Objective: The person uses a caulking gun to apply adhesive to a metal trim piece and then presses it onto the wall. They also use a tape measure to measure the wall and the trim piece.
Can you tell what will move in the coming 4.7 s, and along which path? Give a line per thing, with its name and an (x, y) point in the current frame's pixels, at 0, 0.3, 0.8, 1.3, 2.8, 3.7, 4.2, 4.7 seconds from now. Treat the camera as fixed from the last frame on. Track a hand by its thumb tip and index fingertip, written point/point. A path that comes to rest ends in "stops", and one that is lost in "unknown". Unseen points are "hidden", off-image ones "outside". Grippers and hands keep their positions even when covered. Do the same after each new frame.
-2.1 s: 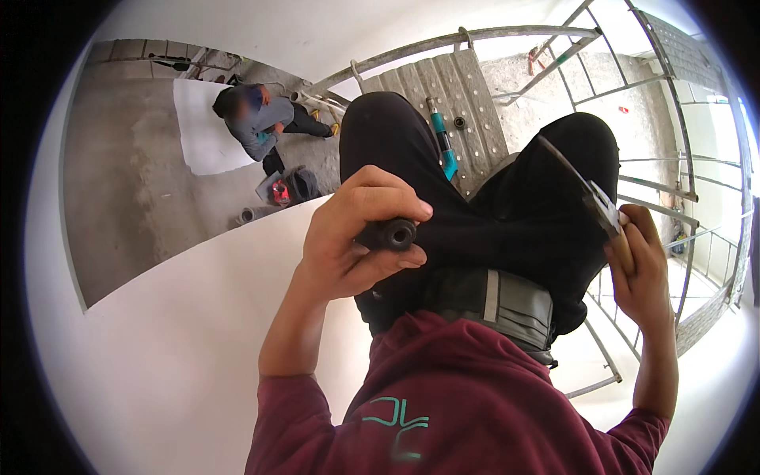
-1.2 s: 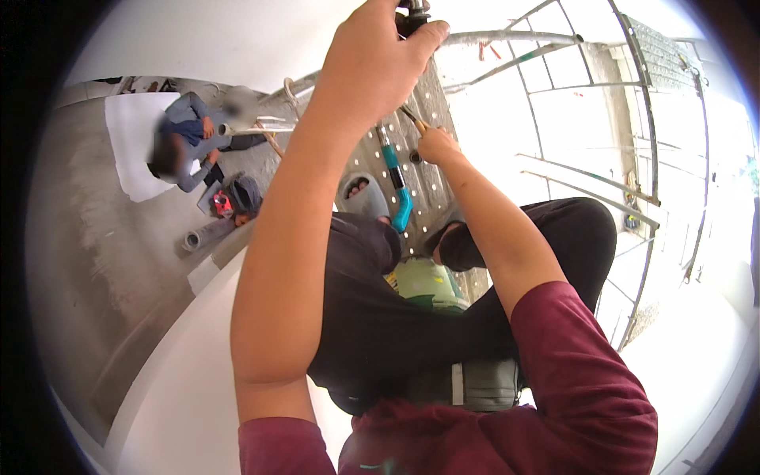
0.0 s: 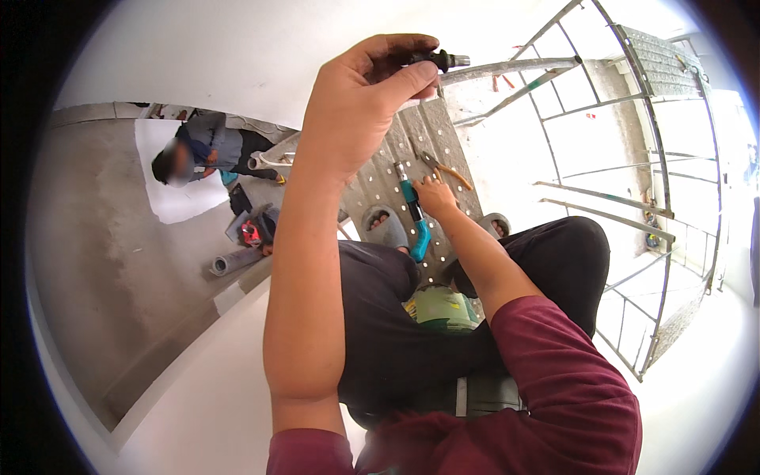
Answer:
teal and black nail gun: (414, 210) (414, 210) (414, 210) (414, 210) (453, 145) (555, 164) (584, 169) (607, 174)
black and steel nozzle barrel: (437, 61) (431, 54) (395, 46) hidden hidden hidden hidden hidden
black cylindrical sleeve: (426, 176) (424, 168) (450, 54) (458, 97) (321, 66) (462, 19) hidden hidden
left hand: (430, 67)/(432, 50) (408, 43)/(416, 38) (431, 51)/(417, 26) (490, 119)/(475, 64) (287, 48)/(319, 43) (460, 14)/(461, 20) unknown
right hand: (422, 193)/(418, 185) (421, 173)/(430, 159) (472, 51)/(430, 37) (487, 70)/(434, 91) (424, 135)/(434, 118) (513, 80)/(520, 64) unknown

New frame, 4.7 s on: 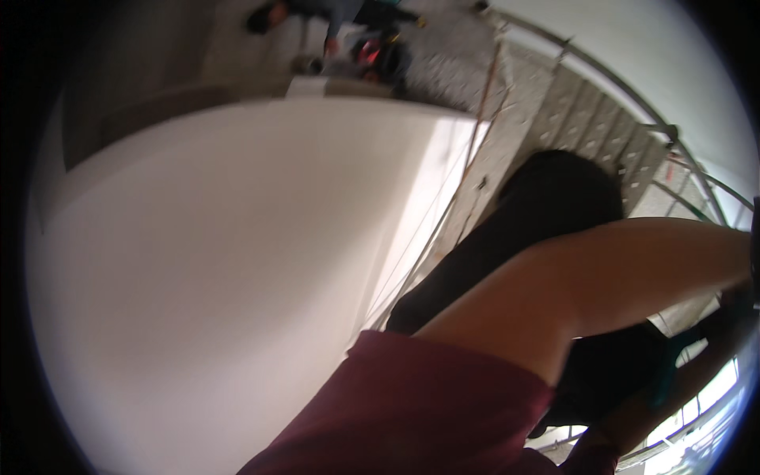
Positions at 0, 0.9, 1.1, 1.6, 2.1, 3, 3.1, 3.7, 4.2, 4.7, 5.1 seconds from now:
teal and black nail gun: (701, 332) (705, 320) (703, 329) (706, 345) (698, 348) (678, 318) (682, 324) (686, 341) (692, 352) (682, 351) (668, 334)
black cylindrical sleeve: hidden (746, 192) (740, 212) (746, 218) (755, 225) (741, 198) (743, 206) (745, 212) (752, 226) (747, 218) (734, 202)
right hand: (738, 258)/(739, 255) (723, 243)/(732, 238) (725, 240)/(717, 227) (734, 244)/(721, 233) (740, 254)/(723, 230) (735, 246)/(718, 225) (734, 248)/(718, 228) (727, 237)/(710, 222) (736, 256)/(719, 242) (730, 241)/(712, 228) (719, 229)/(702, 216)

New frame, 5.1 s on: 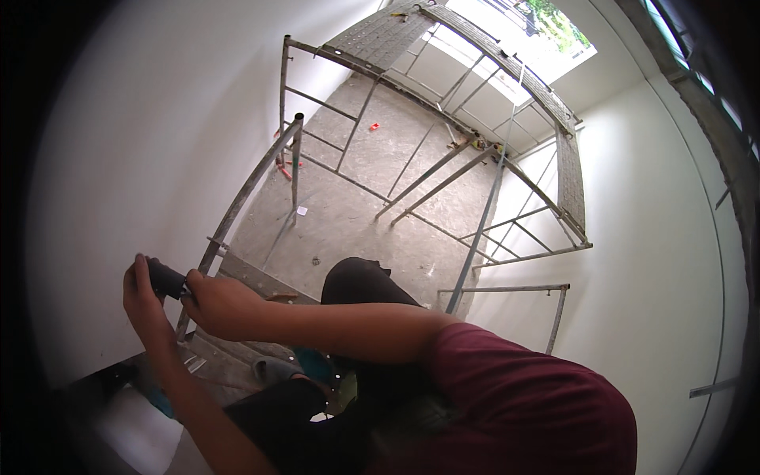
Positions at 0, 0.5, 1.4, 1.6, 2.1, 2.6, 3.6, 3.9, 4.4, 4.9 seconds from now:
teal and black nail gun: (264, 338) (252, 327) (253, 322) (257, 329) (216, 323) (221, 308) (259, 306) (268, 288) (255, 315) (263, 323)
black cylindrical sleeve: (165, 280) (168, 294) (176, 271) (172, 269) (159, 269) (178, 283) (214, 306) (226, 274) (223, 314) (220, 313)
left hand: (132, 253)/(149, 259) (134, 259)/(147, 266) (128, 225)/(146, 240) (124, 217)/(145, 238) (130, 232)/(142, 249) (114, 240)/(124, 252) (193, 271)/(201, 269) (222, 244)/(229, 240) (221, 274)/(233, 276) (205, 275)/(218, 278)
right hand: (183, 302)/(196, 301) (195, 306)/(201, 307) (191, 277)/(196, 292) (191, 275)/(194, 295) (223, 371)/(202, 360) outside (302, 370)/(268, 332) (287, 339)/(259, 316) (280, 368)/(249, 345) (293, 380)/(256, 356)

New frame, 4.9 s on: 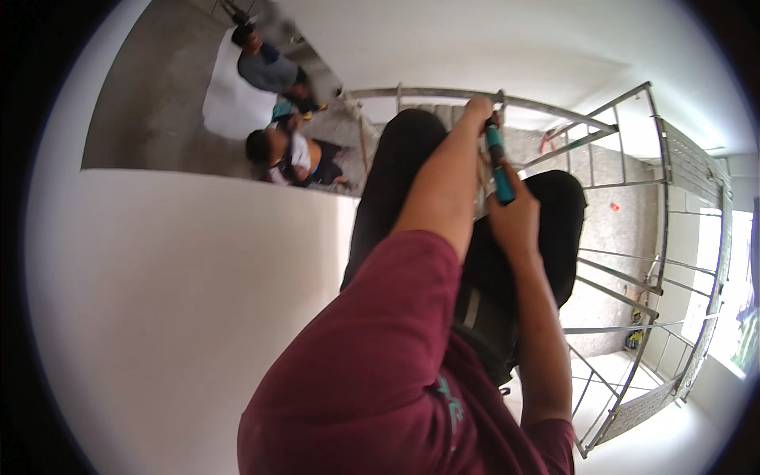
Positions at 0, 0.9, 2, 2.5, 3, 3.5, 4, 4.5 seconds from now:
teal and black nail gun: (498, 160) (505, 161) (509, 129) (549, 190) (519, 143) (498, 136) (493, 155) (501, 151)
black cylindrical sleeve: (490, 121) (503, 126) (507, 74) (553, 168) (520, 49) (494, 89) (494, 122) (500, 115)
left hand: (490, 104)/(494, 115) (500, 111)/(506, 120) (501, 47)/(507, 55) (614, 144)/(648, 80) (546, 2)/(543, 22) (489, 70)/(496, 80) (486, 108)/(492, 112) (493, 103)/(500, 106)
right hand: (496, 188)/(505, 152) (506, 192)/(514, 159) (508, 180)/(524, 140) (502, 164)/(517, 145) (493, 175)/(520, 148) (500, 176)/(517, 142) stops

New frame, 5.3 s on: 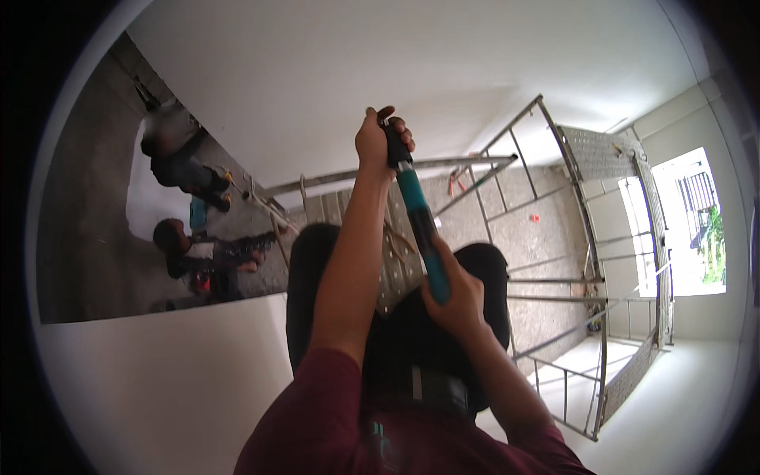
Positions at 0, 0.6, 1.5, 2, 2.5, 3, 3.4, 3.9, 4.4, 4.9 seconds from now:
teal and black nail gun: (422, 226) (444, 265) (413, 230) (416, 234) (408, 221) (415, 233) (431, 272) (264, 265) (241, 289) (235, 273)
black cylindrical sleeve: (395, 144) (447, 200) (394, 212) (397, 211) (388, 194) (369, 152) (431, 198) (220, 236) (227, 271) (217, 249)
left hand: (369, 108)/(397, 109) (422, 117)/(482, 119) (392, 188)/(397, 192) (396, 188)/(403, 191) (388, 181)/(395, 182) (334, 120)/(365, 112) (263, 149)/(423, 85) (213, 201)/(224, 211) (223, 250)/(226, 259) (218, 230)/(219, 237)
right hand: (430, 285)/(441, 237) (432, 285)/(449, 258) (419, 263)/(417, 231) (420, 267)/(419, 234) (417, 264)/(415, 233) (429, 280)/(437, 236) (436, 274)/(451, 253) (284, 310)/(261, 267) (251, 310)/(236, 286) (245, 302)/(232, 271)

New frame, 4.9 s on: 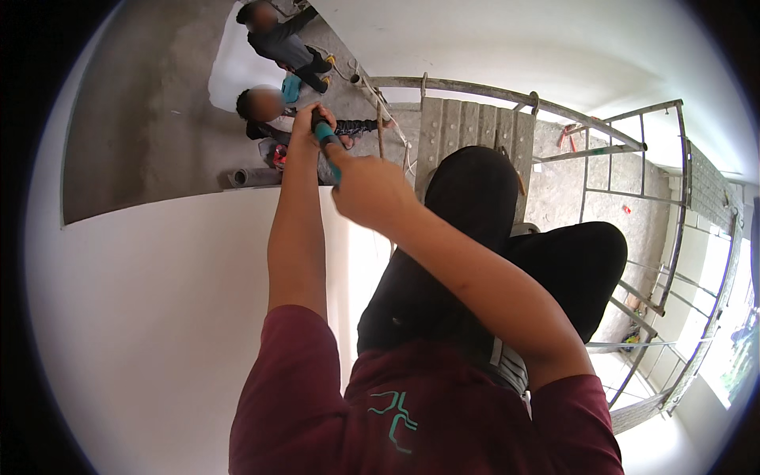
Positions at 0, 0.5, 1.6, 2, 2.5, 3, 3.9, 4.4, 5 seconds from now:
teal and black nail gun: (331, 151) (505, 135) (492, 414) (586, 340) (606, 333) (618, 329) (567, 189) (549, 175) (631, 303)
black cylindrical sleeve: (317, 120) (429, 77) (552, 311) (575, 374) (626, 318) (653, 278) (544, 165) (521, 146) (623, 244)
left hand: (319, 102)/(320, 110) (372, 135)/(397, 145) (554, 320)/(541, 314) (588, 430)/(609, 398) unknown
right hand: (342, 187)/(334, 147) (528, 197)/(536, 141) (562, 382)/(533, 358) (556, 350)/(569, 320) (598, 318)/(606, 318) (623, 286)/(623, 288) (535, 180)/(540, 167) (518, 153)/(525, 141) (618, 263)/(623, 252)

